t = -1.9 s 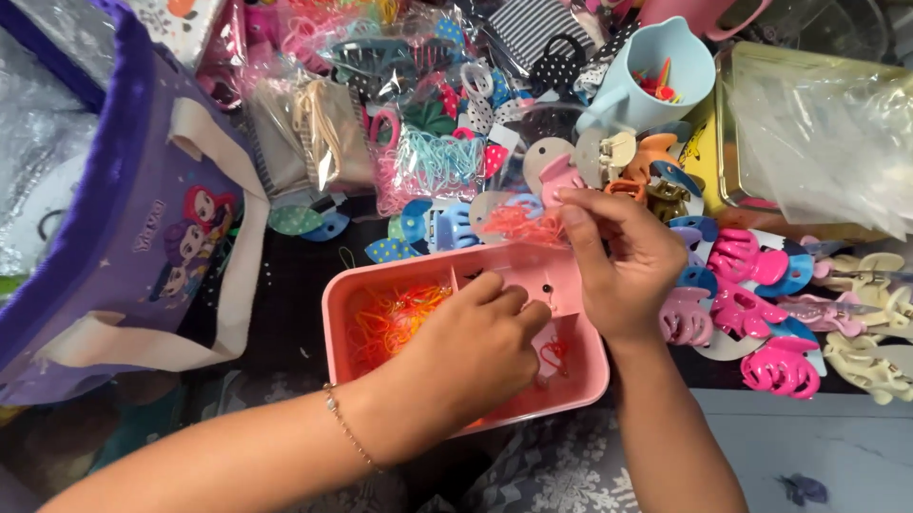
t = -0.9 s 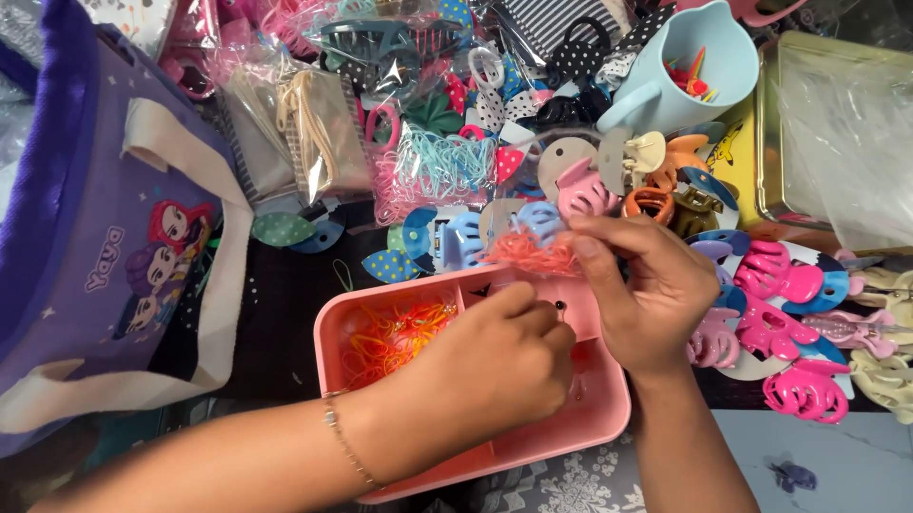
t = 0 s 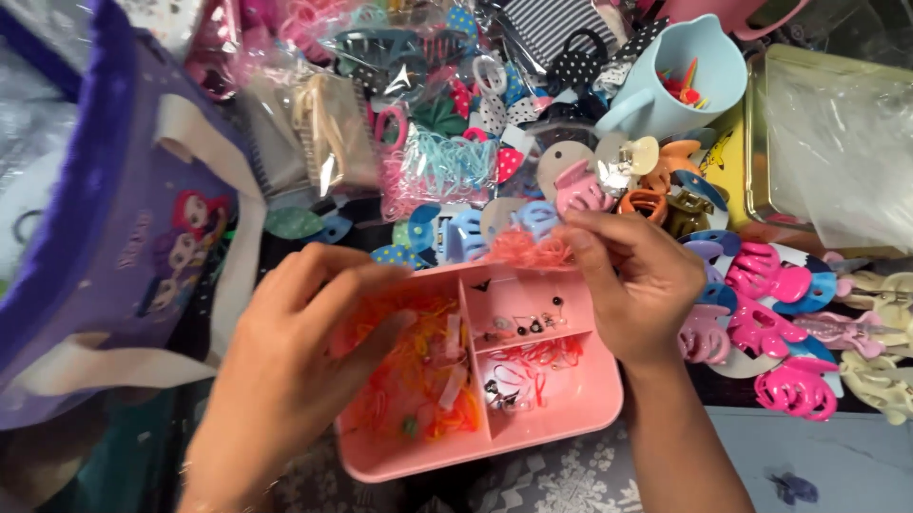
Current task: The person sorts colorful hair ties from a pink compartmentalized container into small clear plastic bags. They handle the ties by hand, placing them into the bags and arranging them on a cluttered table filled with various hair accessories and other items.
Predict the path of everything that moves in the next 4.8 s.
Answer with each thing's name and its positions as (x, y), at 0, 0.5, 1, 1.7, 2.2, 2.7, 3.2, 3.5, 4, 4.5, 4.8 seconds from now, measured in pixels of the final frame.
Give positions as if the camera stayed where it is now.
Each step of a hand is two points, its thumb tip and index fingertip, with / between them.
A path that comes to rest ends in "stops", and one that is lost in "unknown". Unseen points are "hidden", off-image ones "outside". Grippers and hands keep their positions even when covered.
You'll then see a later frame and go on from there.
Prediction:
small clear plastic bag of coral-pink hair ties: (532, 241) (459, 352) (268, 313) (268, 292) (268, 301) (296, 304) (296, 302) (302, 279) (310, 271) (315, 243) (307, 251)
left hand: (403, 315)/(404, 272) (478, 391)/(476, 310) (276, 312)/(291, 279) (322, 320)/(302, 260) (334, 309)/(299, 263) (350, 310)/(327, 270) (338, 297)/(328, 277) (345, 280)/(341, 255) (351, 271)/(319, 239) (334, 257)/(321, 230) (328, 270)/(313, 246)
right hand: (574, 228)/(576, 218) (515, 341)/(512, 327) (396, 373)/(382, 341) (411, 331)/(409, 323) (435, 350)/(439, 335) (433, 361)/(419, 352) (306, 336)/(256, 336) (332, 387)/(358, 373) (421, 359)/(415, 344) (432, 364)/(414, 363) (416, 359)/(428, 361)

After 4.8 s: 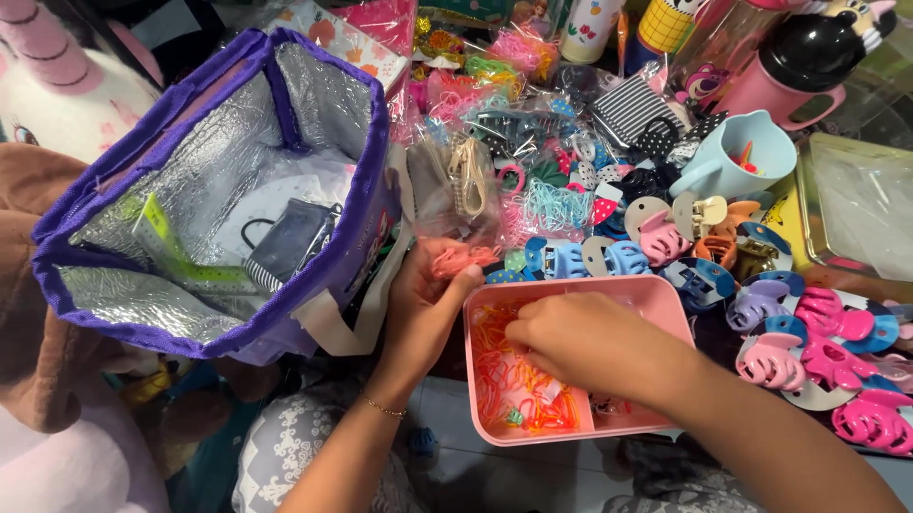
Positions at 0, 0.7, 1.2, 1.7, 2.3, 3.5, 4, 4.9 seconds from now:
small clear plastic bag of coral-pink hair ties: (461, 254) (492, 290) (463, 260) (463, 268) (464, 274) (482, 296) (468, 266) (481, 298)
left hand: (475, 269)/(465, 251) (498, 293)/(498, 268) (479, 274)/(471, 248) (478, 282)/(469, 255) (478, 284)/(472, 261) (485, 300)/(491, 277) (481, 279)/(481, 265) (495, 305)/(486, 270)
right hand: (531, 352)/(539, 356) (547, 273)/(530, 258) (537, 362)/(536, 354) (502, 351)/(501, 341) (521, 353)/(511, 346) (544, 292)/(518, 281) (524, 367)/(514, 366) (545, 291)/(529, 288)

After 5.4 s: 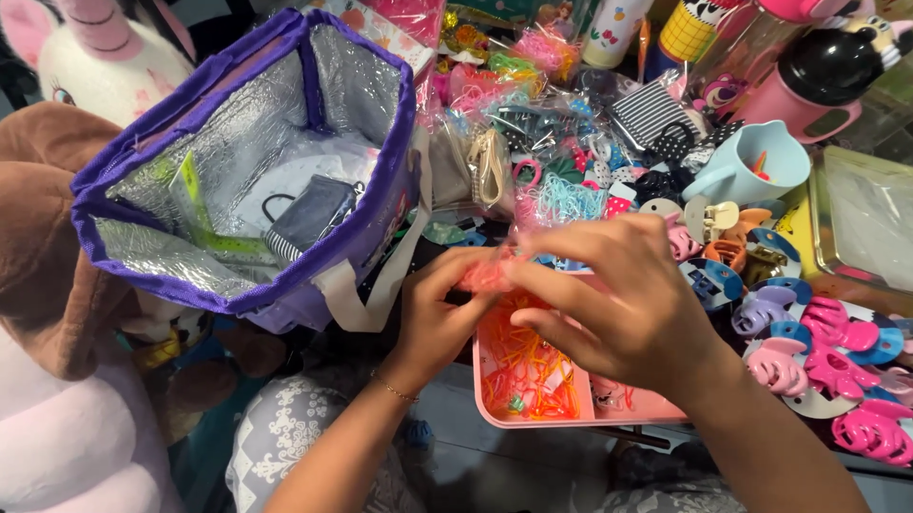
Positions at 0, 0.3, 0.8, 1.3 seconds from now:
right hand: (521, 318)/(515, 269) (530, 365)/(504, 358) (532, 344)/(522, 340) (570, 276)/(572, 265)

